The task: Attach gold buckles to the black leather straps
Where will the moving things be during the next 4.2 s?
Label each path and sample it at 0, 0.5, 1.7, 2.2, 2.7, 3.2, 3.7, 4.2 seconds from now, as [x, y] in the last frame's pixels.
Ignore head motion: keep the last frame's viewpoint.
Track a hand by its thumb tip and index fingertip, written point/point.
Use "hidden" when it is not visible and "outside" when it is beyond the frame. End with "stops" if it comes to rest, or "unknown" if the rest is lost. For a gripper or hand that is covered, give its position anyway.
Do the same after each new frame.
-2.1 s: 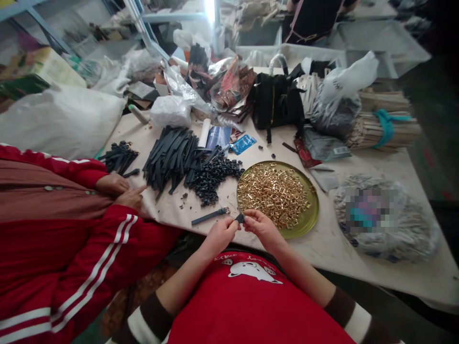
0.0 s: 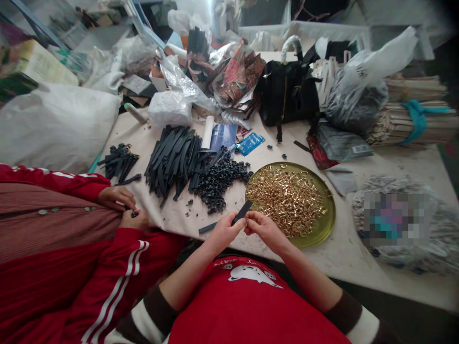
black leather strap: [242, 212] [260, 251] [265, 244] [243, 221] [225, 201] [218, 207] [247, 225] [279, 249]
gold buckle: [247, 219] [267, 243] [259, 248] [238, 222] [221, 201] hidden hidden hidden
small black leather loop: hidden hidden hidden hidden hidden hidden [254, 221] [281, 247]
left hand: [246, 220]/[246, 224] [257, 260]/[257, 266] [266, 254]/[262, 257] [239, 227]/[239, 233] [224, 204]/[222, 205] [217, 210]/[220, 215] [247, 228]/[248, 235] [282, 255]/[282, 260]
right hand: [245, 220]/[242, 219] [274, 241]/[272, 231] [267, 247]/[265, 250] [242, 224]/[243, 224] [225, 198]/[226, 207] [239, 174]/[237, 176] [256, 222]/[255, 224] [288, 249]/[282, 244]

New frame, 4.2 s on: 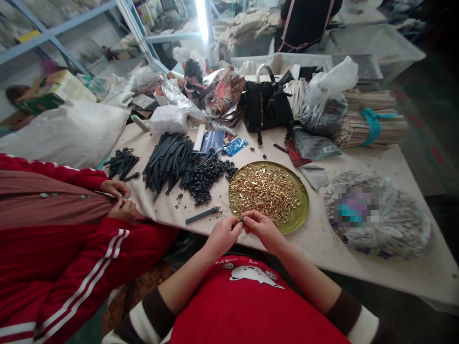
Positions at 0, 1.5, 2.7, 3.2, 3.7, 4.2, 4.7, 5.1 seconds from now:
black leather strap: [240, 221] [202, 207] [234, 246] [232, 248] [224, 245] [204, 217] [201, 209] [214, 220]
left hand: [242, 225]/[243, 231] [205, 211]/[207, 210] [232, 251]/[237, 252] [235, 254]/[231, 262] [225, 250]/[222, 262] [204, 222]/[203, 230] [202, 212]/[203, 219] [216, 225]/[216, 234]
right hand: [245, 219]/[244, 218] [207, 206]/[208, 210] [238, 241]/[238, 244] [236, 247]/[234, 246] [229, 242]/[227, 241] [210, 216]/[208, 215] [205, 209]/[204, 210] [218, 221]/[215, 221]

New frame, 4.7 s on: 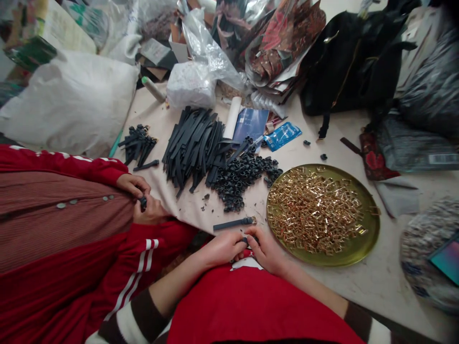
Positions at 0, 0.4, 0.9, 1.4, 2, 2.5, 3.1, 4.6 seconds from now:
black leather strap: [245, 240] [262, 257] [292, 294] [286, 296] [253, 248] [227, 217] stops
black leather strap: hidden hidden hidden hidden hidden hidden [215, 159] [289, 276]
left hand: [247, 246]/[248, 255] [266, 269]/[266, 279] [295, 313]/[286, 313] [291, 317]/[284, 318] [256, 258]/[249, 255] [210, 185]/[212, 182] [216, 168]/[215, 172] [261, 283]/[259, 279]
right hand: [249, 238]/[245, 235] [266, 259]/[261, 253] [307, 305]/[305, 305] [300, 312]/[296, 309] [259, 254]/[261, 256] [239, 218]/[241, 216] [247, 210]/[245, 207] [333, 272]/[329, 283]

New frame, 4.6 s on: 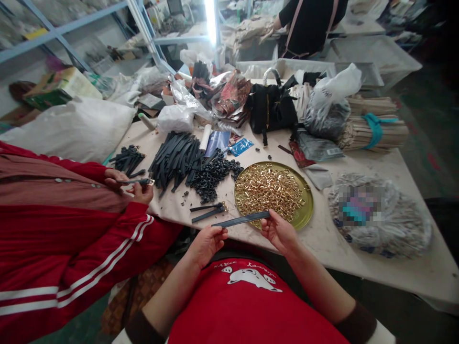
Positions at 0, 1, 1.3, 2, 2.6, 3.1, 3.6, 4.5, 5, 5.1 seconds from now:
black leather strap: [241, 220] [221, 210] [210, 206] [203, 186] [232, 201] [249, 221] [244, 222] [225, 206] [201, 185] [200, 184]
small black leather loop: hidden hidden hidden [231, 171] [241, 198] [255, 218] [248, 219] [223, 209] hidden hidden
left hand: [222, 229]/[221, 228] [197, 211]/[217, 214] [210, 205]/[216, 210] [203, 189]/[206, 192] [228, 205]/[228, 211] [244, 226]/[245, 233] [241, 234]/[245, 239] [223, 212]/[226, 219] [199, 187]/[198, 194] [198, 187]/[197, 193]
right hand: [268, 210]/[266, 218] [239, 202]/[239, 203] [220, 194]/[220, 196] [232, 172]/[231, 174] [240, 198]/[237, 198] [256, 219]/[248, 217] [248, 219]/[252, 225] [226, 204]/[228, 214] [234, 171]/[234, 173] [238, 170]/[239, 173]

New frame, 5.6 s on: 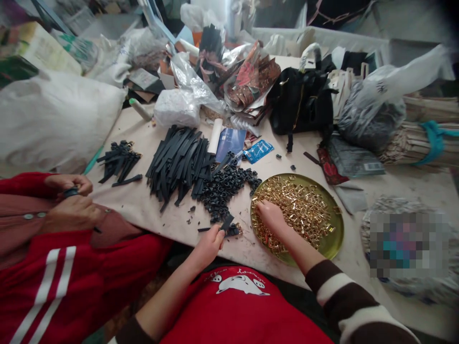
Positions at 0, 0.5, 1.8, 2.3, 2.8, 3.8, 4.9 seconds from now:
black leather strap: [226, 224] [251, 247] [259, 267] [236, 232] [242, 232] [288, 298] [250, 249]
gold buckle: [256, 203] [270, 247] [268, 261] [230, 234] [237, 232] [283, 301] [246, 252]
left hand: [224, 231]/[224, 239] [259, 258]/[253, 261] [254, 276]/[253, 280] [231, 240]/[233, 245] [239, 240]/[236, 248] [288, 303]/[281, 310] [246, 254]/[244, 266]
right hand: [258, 210]/[258, 212] [270, 246]/[273, 251] [274, 264]/[272, 254] [236, 236]/[237, 236] [241, 233]/[243, 237] [296, 290]/[290, 295] [254, 250]/[253, 252]

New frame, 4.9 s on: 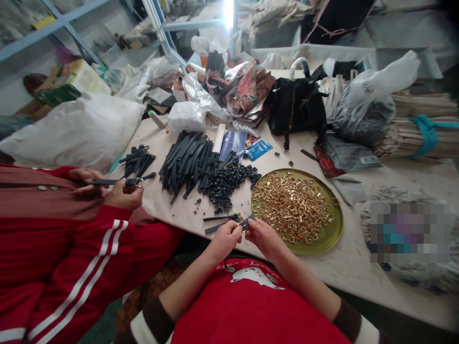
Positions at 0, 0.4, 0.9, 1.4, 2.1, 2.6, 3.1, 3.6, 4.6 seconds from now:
black leather strap: [246, 223] [239, 207] [248, 217] [257, 231] [223, 206] [228, 193] [254, 230] [260, 243] [235, 217]
gold buckle: [242, 225] [233, 208] [241, 218] hidden hidden hidden hidden hidden hidden
small black leather loop: hidden hidden hidden hidden [250, 179] [236, 190] [256, 226] [256, 243] hidden
left hand: [242, 227]/[241, 238] [233, 212]/[231, 221] [245, 220]/[236, 229] [256, 236]/[256, 240] [221, 208]/[222, 214] [228, 196]/[228, 203] [255, 233]/[256, 239] [254, 248]/[251, 241] [234, 225]/[239, 219]
right hand: [248, 221]/[248, 225] [236, 212]/[237, 213] [246, 217]/[246, 222] [278, 228]/[274, 225] [251, 185]/[250, 188] [237, 185]/[238, 194] [259, 226]/[258, 226] [271, 238]/[262, 244] [235, 215]/[237, 217]

